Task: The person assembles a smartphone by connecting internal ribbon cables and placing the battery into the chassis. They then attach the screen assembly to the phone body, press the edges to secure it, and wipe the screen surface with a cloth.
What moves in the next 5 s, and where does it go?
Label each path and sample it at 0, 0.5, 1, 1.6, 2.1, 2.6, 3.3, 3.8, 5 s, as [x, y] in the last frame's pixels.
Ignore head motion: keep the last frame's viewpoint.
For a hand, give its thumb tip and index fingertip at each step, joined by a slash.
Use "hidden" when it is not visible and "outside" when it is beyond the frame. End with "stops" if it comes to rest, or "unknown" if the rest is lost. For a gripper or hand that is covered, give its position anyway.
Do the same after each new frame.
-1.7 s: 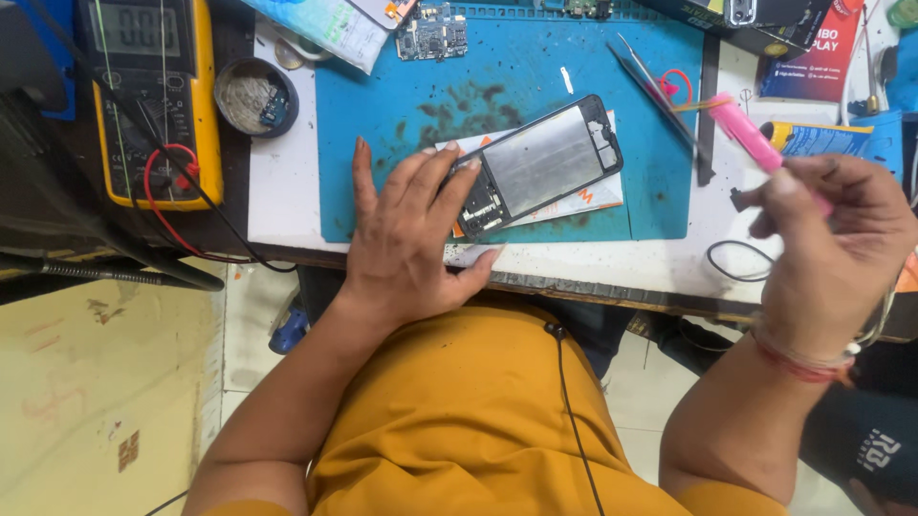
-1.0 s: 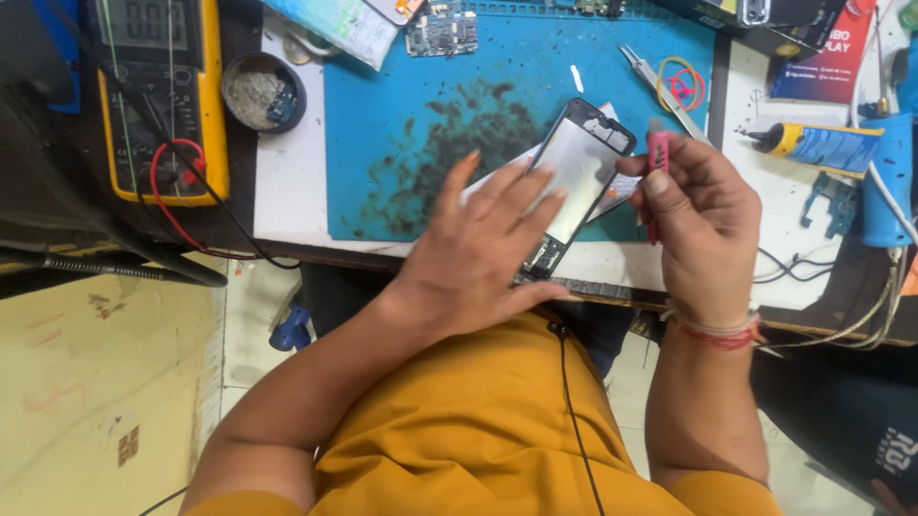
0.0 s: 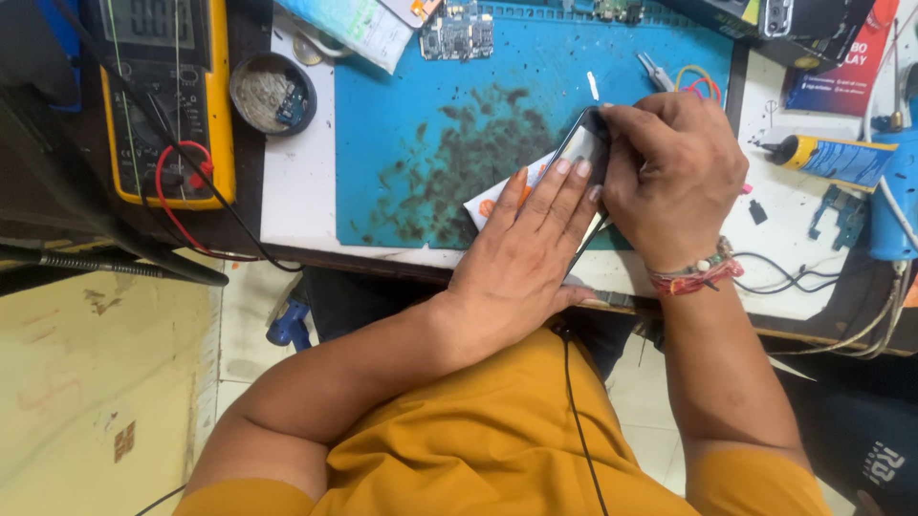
black smartphone chassis: [581, 179] [578, 176] [580, 178] [579, 176] [578, 171] [584, 203] [575, 199] stops
pink-handled blade tool: [717, 175] [714, 176] [713, 181] [713, 180] [716, 178] [729, 195] [704, 237] [647, 301] [633, 241]
flat white and orange packet: [538, 189] [543, 188] [543, 188] [543, 188] [543, 188] [543, 188] [564, 186] [575, 192] [556, 200]
left hand: [592, 295]/[591, 185] [589, 291]/[586, 186] [589, 291]/[588, 189] [591, 289]/[587, 185] [592, 287]/[587, 185] [575, 317]/[570, 178] [551, 305]/[528, 144] [512, 267]/[527, 144] unknown
right hand: [627, 133]/[611, 120] [619, 138]/[603, 125] [627, 128]/[609, 114] [624, 127]/[606, 113] [611, 129]/[600, 115] [637, 132]/[624, 125] [583, 197]/[567, 169] [536, 281]/[514, 254] [612, 237]/[624, 231]

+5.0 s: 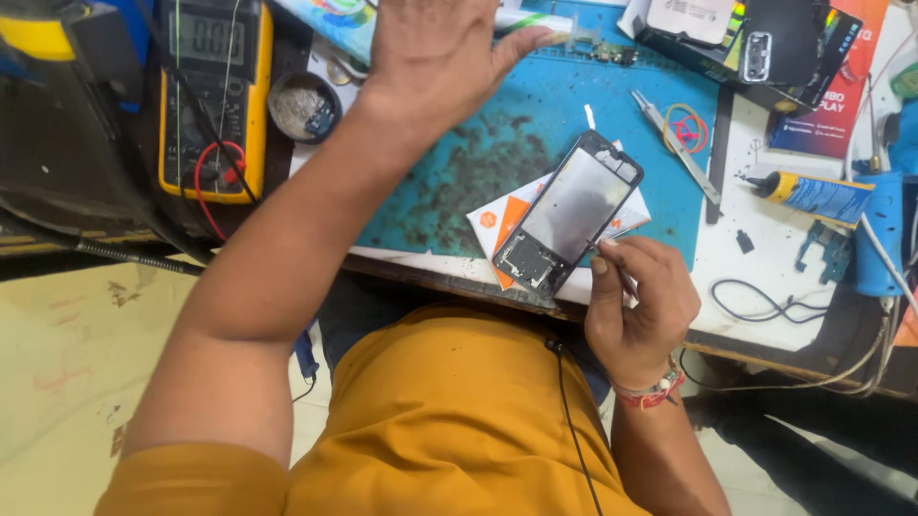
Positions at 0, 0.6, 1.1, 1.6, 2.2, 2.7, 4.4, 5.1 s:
pink-handled blade tool: [620, 255] [622, 261] [640, 257] [649, 251] [661, 245] [614, 292] [618, 239] [610, 244]
flat white and orange packet: [556, 222] [556, 222] [556, 222] [556, 222] [556, 222] [556, 222] [556, 222] [547, 206]
right hand: [600, 250]/[611, 243] [607, 257]/[621, 253] [623, 247]/[632, 241] [608, 151]/[600, 149] [572, 192]/[555, 179] [523, 274]/[500, 254] [601, 228]/[607, 219] [596, 231]/[603, 224]

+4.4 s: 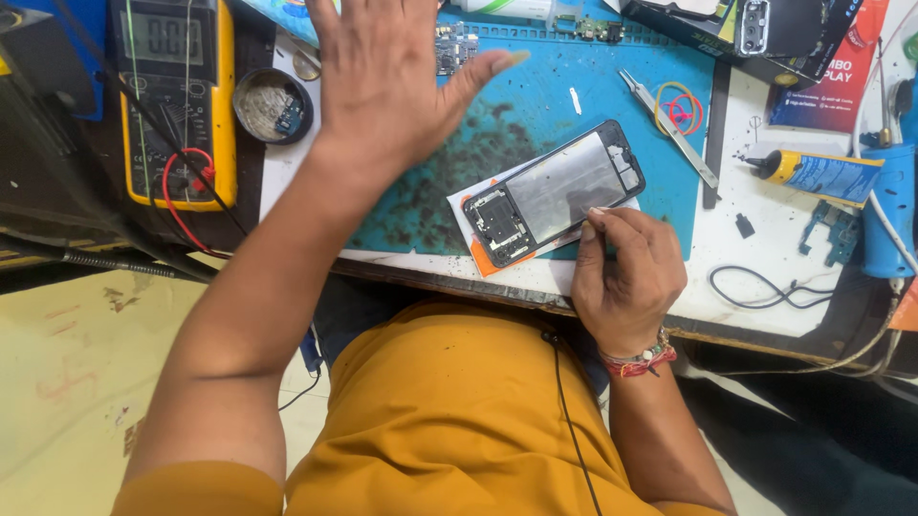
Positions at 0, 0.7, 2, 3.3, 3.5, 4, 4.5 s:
black smartphone chassis: [554, 193] [549, 192] [536, 184] [539, 188] stops
pink-handled blade tool: [610, 232] [601, 238] [600, 187] [604, 178] [605, 178] [604, 210] [612, 183]
flat white and orange packet: [542, 208] [536, 200] [523, 183] stops
left hand: [496, 62]/outside [512, 269]/[486, 158] [493, 244]/[421, 92] [498, 244]/[431, 98] [496, 243]/[431, 98] [495, 231]/[435, 99] [500, 242]/[434, 98]
right hand: [592, 221]/[598, 212] [587, 225]/[593, 218] [494, 159]/[482, 144] [494, 165]/[474, 149] [487, 180]/[465, 151] [498, 242]/[467, 219] [498, 165]/[490, 158]

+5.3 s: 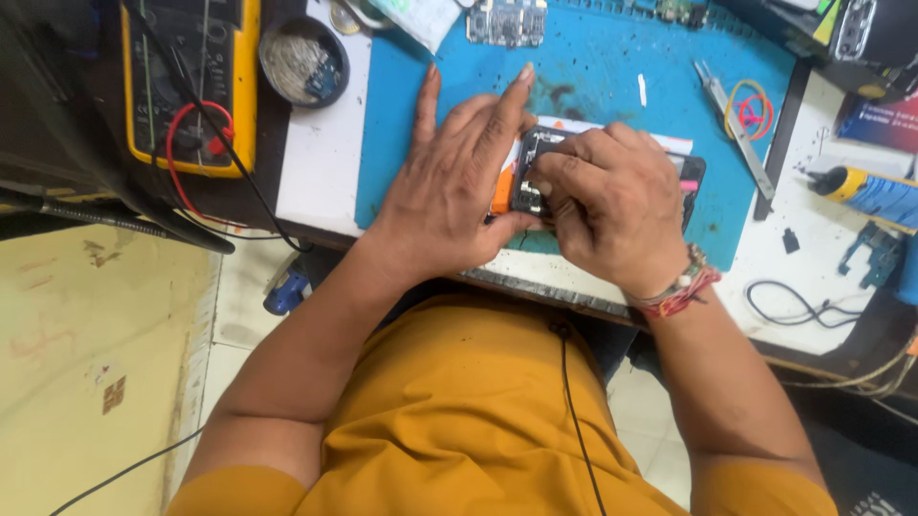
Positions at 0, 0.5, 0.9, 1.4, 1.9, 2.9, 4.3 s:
pink-handled blade tool: [681, 185] [679, 180] [679, 195] [684, 200] [686, 193] [686, 184] [681, 213]
right hand: [552, 183]/[540, 172] [552, 192]/[536, 187] [551, 172]/[541, 161] [565, 142]/[562, 137] [560, 139]/[560, 141] [551, 148]/[550, 143] [552, 170]/[539, 155]

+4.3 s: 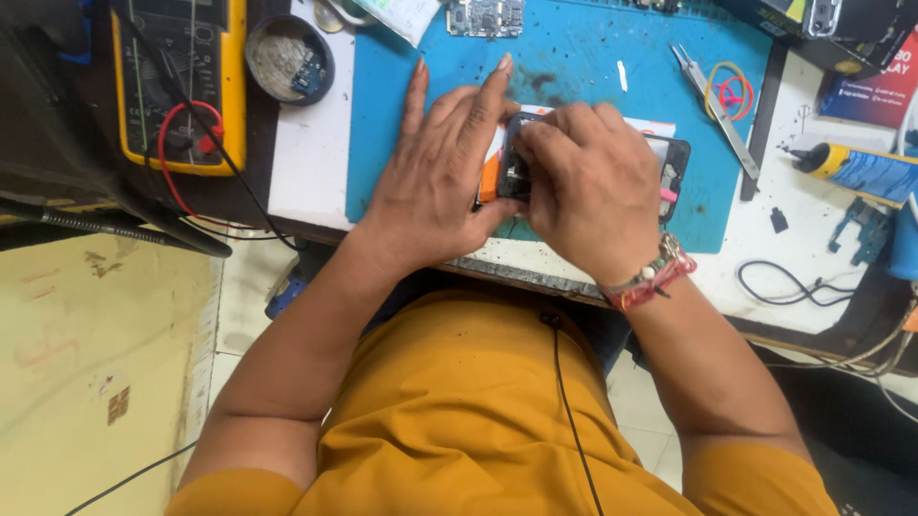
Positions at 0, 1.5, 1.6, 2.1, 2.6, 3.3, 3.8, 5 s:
black smartphone chassis: [594, 166] [555, 179] [548, 181] [551, 183] [549, 180] [554, 181] [552, 183] [574, 158]
pink-handled blade tool: [663, 193] hidden [697, 159] [692, 158] [688, 159] [689, 153] [685, 166] hidden
flat white and orange packet: [577, 159] [560, 150] stops
left hand: [520, 212]/[500, 59] [558, 275]/[523, 128] [555, 293]/[527, 134] [552, 284]/[531, 142] [553, 283]/[529, 141] [554, 285]/[531, 144] [556, 284]/[534, 140] [559, 277]/[518, 114]
right hand: [536, 157]/[522, 143] [590, 120]/[598, 126] [573, 104]/[573, 105] [569, 113]/[557, 111] [567, 104]/[558, 101] [573, 90]/[565, 87] [573, 101]/[562, 96] [574, 135]/[580, 141]

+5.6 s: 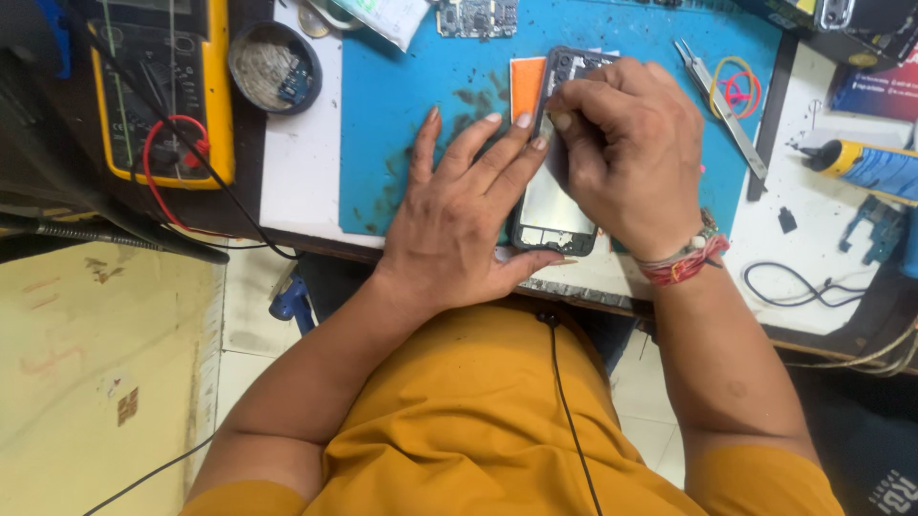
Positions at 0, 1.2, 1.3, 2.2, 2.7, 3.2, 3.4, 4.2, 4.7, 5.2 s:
black smartphone chassis: [568, 155] [577, 139] [577, 138] [581, 145] [582, 146] [581, 142] [579, 143] [570, 148] [570, 148] [576, 153]
pink-handled blade tool: [699, 168] [683, 207] [682, 210] [676, 210] [687, 218] [680, 205] [686, 209] [588, 307] [640, 252] [676, 239]
left hand: [558, 265]/[537, 140] [557, 252]/[523, 113] [548, 253]/[521, 111] [540, 252]/[536, 123] [545, 257]/[542, 132] [551, 253]/[539, 133] [552, 253]/[536, 132] [555, 297]/[550, 275] [541, 286]/[531, 249] [522, 213]/[615, 130]
right hand: [565, 112]/[563, 110] [564, 139]/[554, 133] [564, 183]/[540, 169] [557, 250]/[528, 236] [559, 247]/[532, 233] [562, 247]/[534, 234] [555, 238]/[533, 228] [557, 294]/[570, 279] [618, 229]/[625, 214] [661, 223]/[667, 215]

